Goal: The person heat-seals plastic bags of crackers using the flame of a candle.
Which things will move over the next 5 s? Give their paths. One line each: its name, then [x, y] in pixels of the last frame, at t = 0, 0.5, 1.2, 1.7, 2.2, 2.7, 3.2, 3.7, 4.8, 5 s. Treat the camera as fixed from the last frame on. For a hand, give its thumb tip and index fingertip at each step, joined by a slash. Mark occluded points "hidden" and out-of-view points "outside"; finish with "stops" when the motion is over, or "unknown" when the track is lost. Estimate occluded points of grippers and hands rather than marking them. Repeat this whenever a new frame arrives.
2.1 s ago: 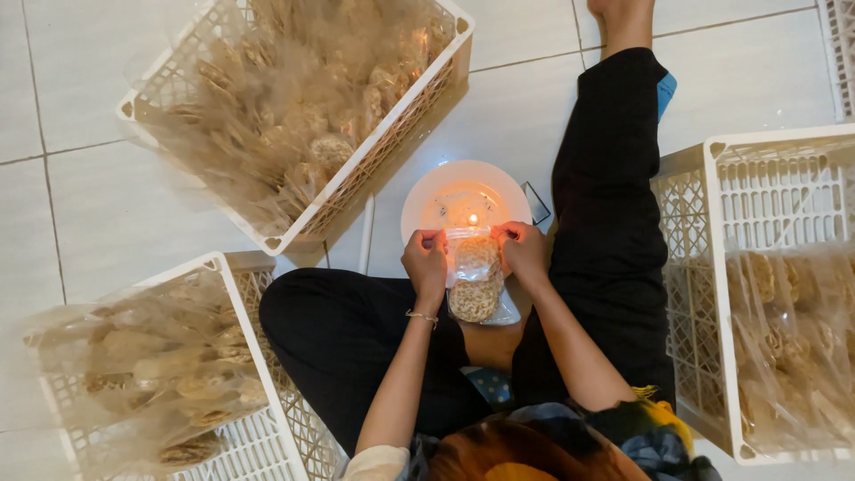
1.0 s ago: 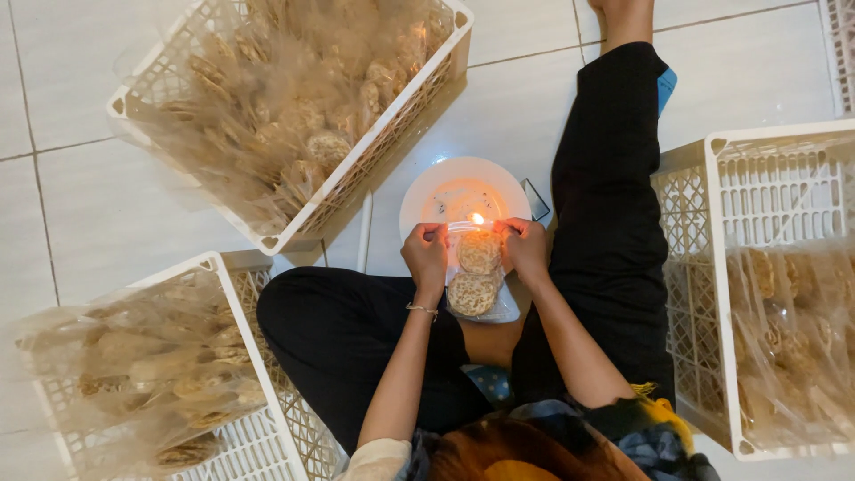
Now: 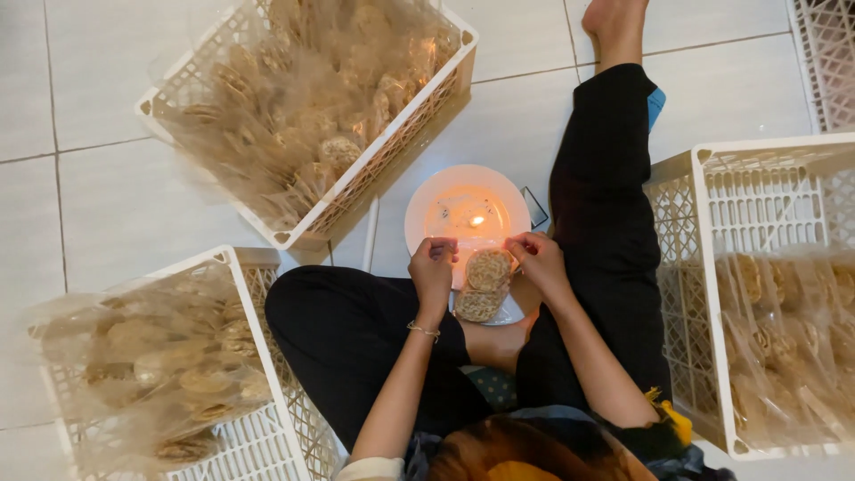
left hand: [452, 244]/[453, 243] [457, 247]/[456, 246] [476, 255]/[474, 253] [468, 258]/[469, 255] [465, 256]/[464, 254] [464, 255]/[463, 253] [462, 254]/[462, 252] [459, 254]/[459, 250] [467, 253]/[463, 238] [472, 255]/[469, 246]
right hand: [506, 245]/[507, 245] [508, 246]/[506, 243] [495, 260]/[495, 254] [494, 264]/[495, 262] [494, 263]/[493, 260] [495, 264]/[496, 262] [502, 266]/[493, 247] [502, 269]/[490, 252] [485, 262]/[488, 262] [485, 263]/[487, 263]

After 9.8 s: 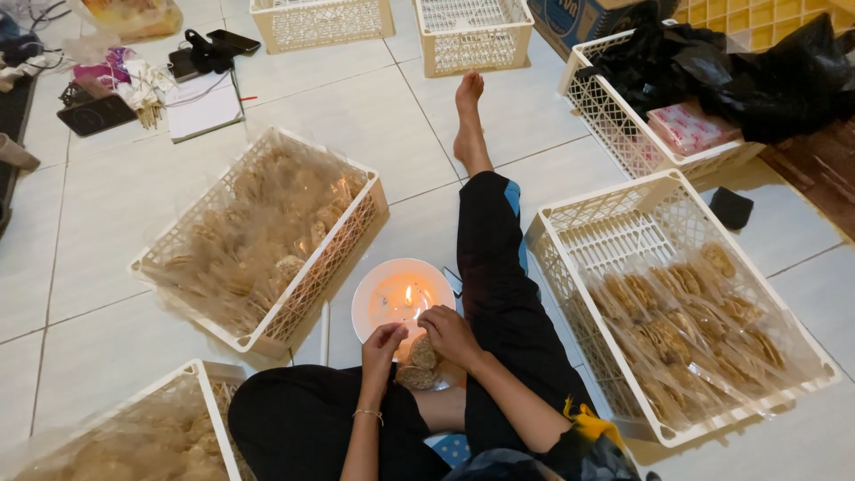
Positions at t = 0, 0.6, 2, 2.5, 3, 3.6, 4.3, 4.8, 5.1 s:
right hand: [419, 321]/[419, 325] [420, 322]/[421, 321] [438, 310]/[437, 315] [439, 307]/[439, 312] [441, 306]/[441, 313] [438, 303]/[439, 311] [440, 307]/[445, 315] stops

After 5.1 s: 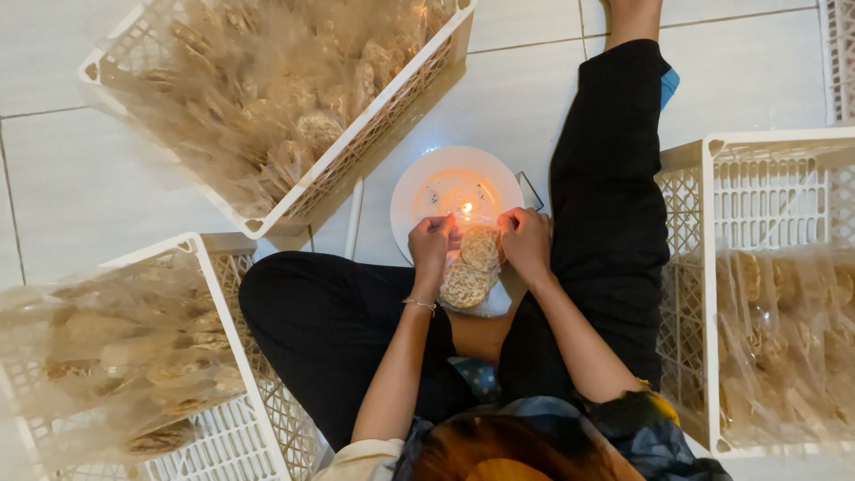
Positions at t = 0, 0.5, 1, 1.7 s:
left hand: [449, 216]/[449, 220] [456, 220]/[456, 225] [462, 221]/[461, 226] [476, 229]/[473, 233]
right hand: [503, 219]/[504, 229] [494, 226]/[495, 222] [490, 231]/[492, 225] [491, 234]/[487, 214]

